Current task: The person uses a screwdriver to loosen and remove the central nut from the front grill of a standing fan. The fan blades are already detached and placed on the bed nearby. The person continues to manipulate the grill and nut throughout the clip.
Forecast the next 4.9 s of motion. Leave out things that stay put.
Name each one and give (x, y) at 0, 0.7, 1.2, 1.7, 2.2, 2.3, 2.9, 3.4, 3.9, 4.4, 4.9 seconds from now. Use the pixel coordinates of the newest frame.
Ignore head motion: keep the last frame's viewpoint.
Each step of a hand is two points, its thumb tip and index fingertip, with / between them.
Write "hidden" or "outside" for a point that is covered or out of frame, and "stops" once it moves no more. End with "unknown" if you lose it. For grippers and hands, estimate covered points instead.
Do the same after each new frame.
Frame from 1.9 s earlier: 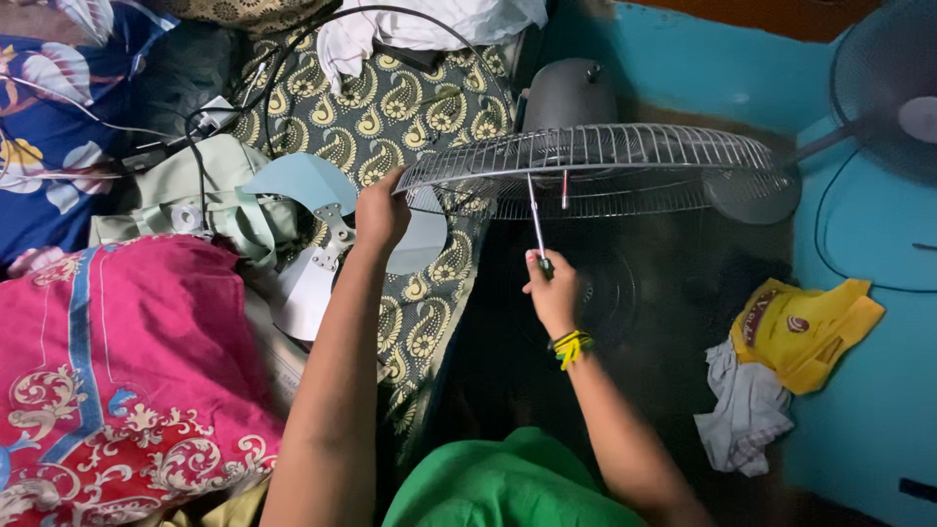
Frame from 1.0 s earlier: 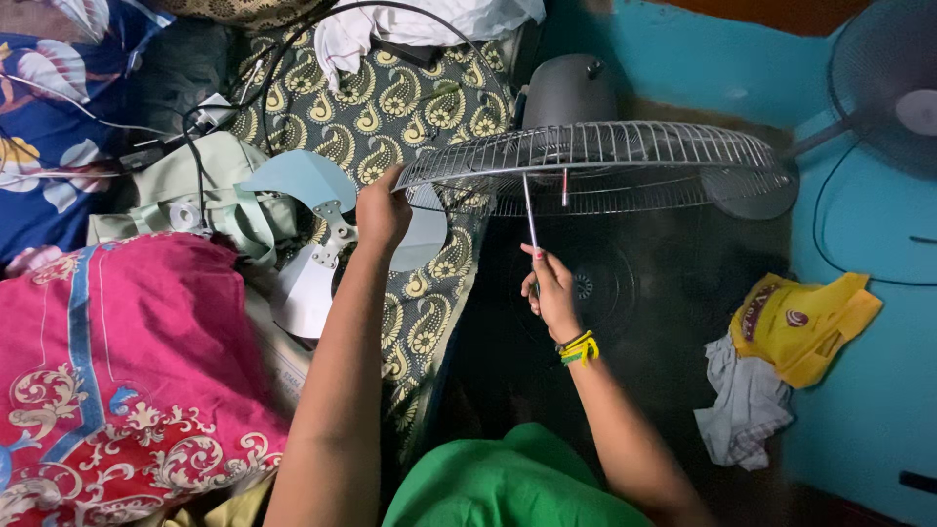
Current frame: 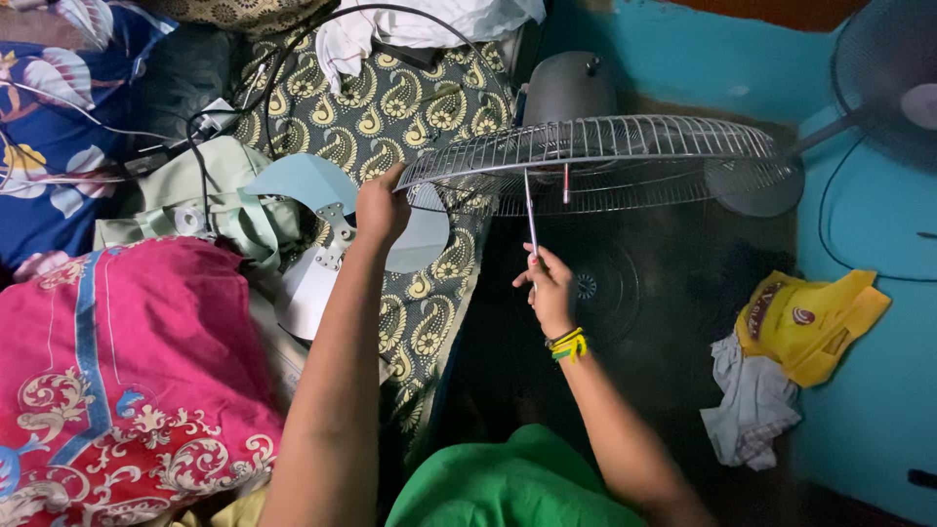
right hand: (530, 255)/(524, 244) (534, 257)/(534, 270) (533, 254)/(513, 256) (532, 253)/(512, 257) (534, 253)/(513, 258) (534, 253)/(514, 258) (533, 254)/(512, 257) (535, 252)/(514, 257) (532, 255)/(510, 253) stops

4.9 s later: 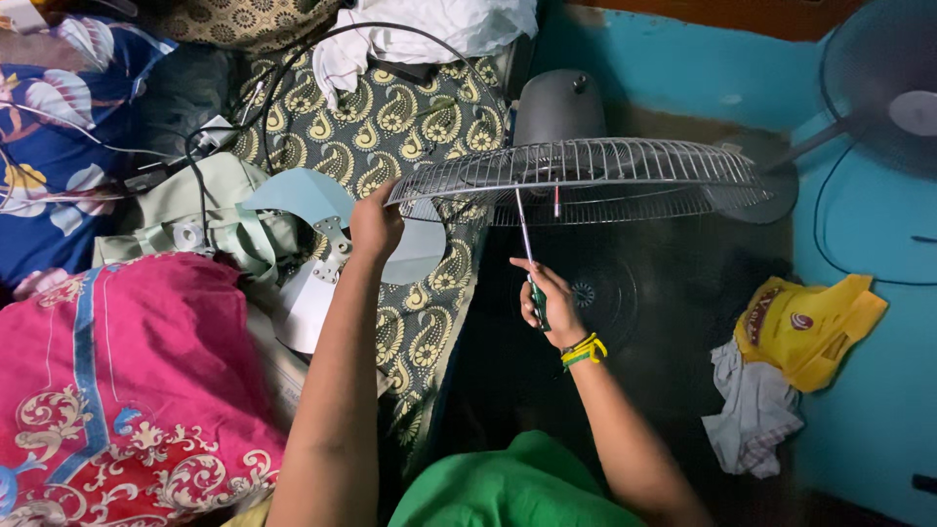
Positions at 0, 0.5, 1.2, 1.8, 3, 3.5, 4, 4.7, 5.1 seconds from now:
right hand: (537, 267)/(511, 261) (538, 266)/(512, 259) (522, 265)/(510, 257) (542, 262)/(541, 289) (532, 268)/(552, 274) (528, 274)/(521, 292) (543, 265)/(549, 287) (528, 272)/(533, 279) (537, 277)/(541, 267)

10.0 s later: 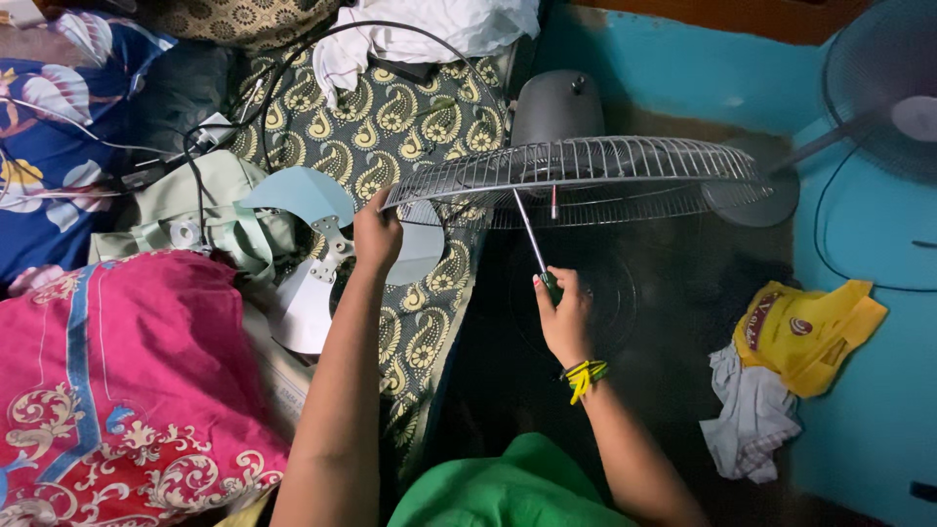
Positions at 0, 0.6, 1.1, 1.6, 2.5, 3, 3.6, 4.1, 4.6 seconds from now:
green-handled screwdriver: (539, 255) (538, 253) (536, 254) (535, 253) (536, 253) (548, 247) (573, 308) (620, 268) (551, 263)
wire fan grill on grey motor: (574, 179) (575, 180) (576, 181) (575, 179) (577, 182) (576, 174) (566, 191) (572, 217) (572, 176)
left hand: (392, 206)/(392, 185) (391, 207)/(392, 185) (394, 206)/(393, 187) (393, 206)/(393, 186) (397, 209)/(399, 189) (395, 210)/(395, 189) (404, 218)/(365, 205) (482, 163)/(492, 129) (415, 157)/(421, 145)
right hand: (536, 282)/(547, 269) (534, 278)/(547, 268) (533, 278)/(544, 270) (531, 276)/(542, 269) (529, 271)/(544, 289) (559, 262)/(561, 250) (562, 337)/(569, 355) (614, 282)/(639, 279) (554, 291)/(560, 295)

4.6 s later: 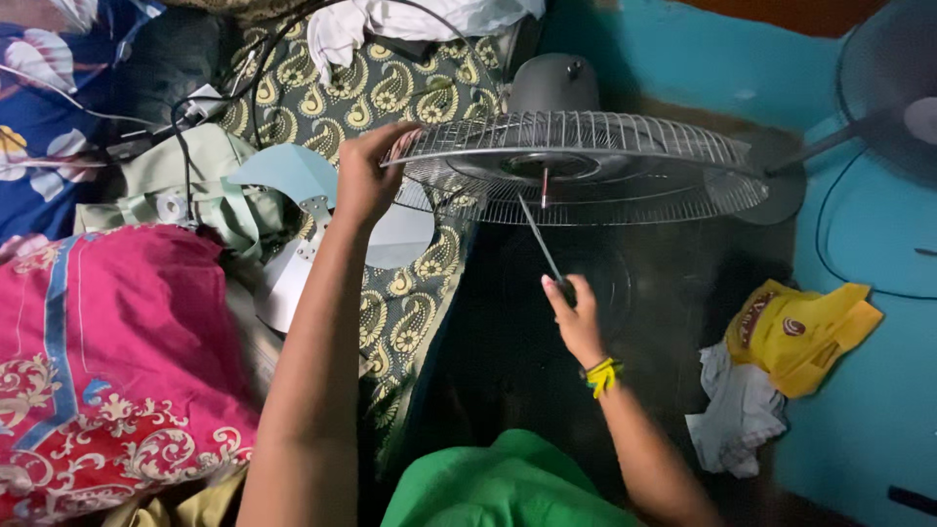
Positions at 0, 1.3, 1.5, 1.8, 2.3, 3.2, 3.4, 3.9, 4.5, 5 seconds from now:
green-handled screwdriver: (548, 255) (518, 238) (524, 231) (523, 233) (526, 229) (522, 233) (523, 227) stops
wire fan grill on grey motor: (571, 167) (578, 167) (578, 163) (579, 163) (580, 162) (561, 185) (567, 174) (579, 158) stops
left hand: (411, 141)/(418, 129) (419, 146)/(426, 129) (417, 150)/(430, 128) (422, 147)/(430, 127) (423, 142)/(428, 126) (394, 155)/(389, 138) (382, 160)/(382, 146) stops
right hand: (549, 283)/(556, 288) (517, 266)/(508, 258) (521, 259)/(531, 246) (523, 252)/(524, 267) (519, 256)/(531, 244) (517, 256)/(526, 237) (519, 257)/(526, 237) (523, 257)/(530, 236) (524, 256)/(533, 234) (524, 248)/(534, 239)

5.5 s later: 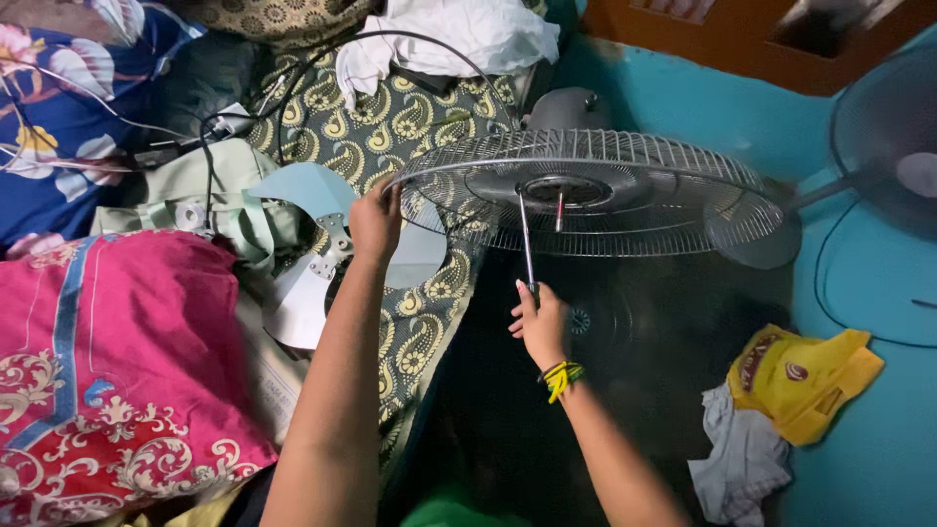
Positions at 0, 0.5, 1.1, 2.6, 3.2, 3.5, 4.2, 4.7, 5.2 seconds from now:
right hand: (518, 286)/(517, 292) (522, 272)/(528, 279) (536, 283)/(534, 266) (538, 284)/(539, 264) (535, 282)/(537, 263) (536, 281)/(539, 267) (535, 277)/(538, 273) (546, 284)/(534, 283) (531, 285)/(529, 279)

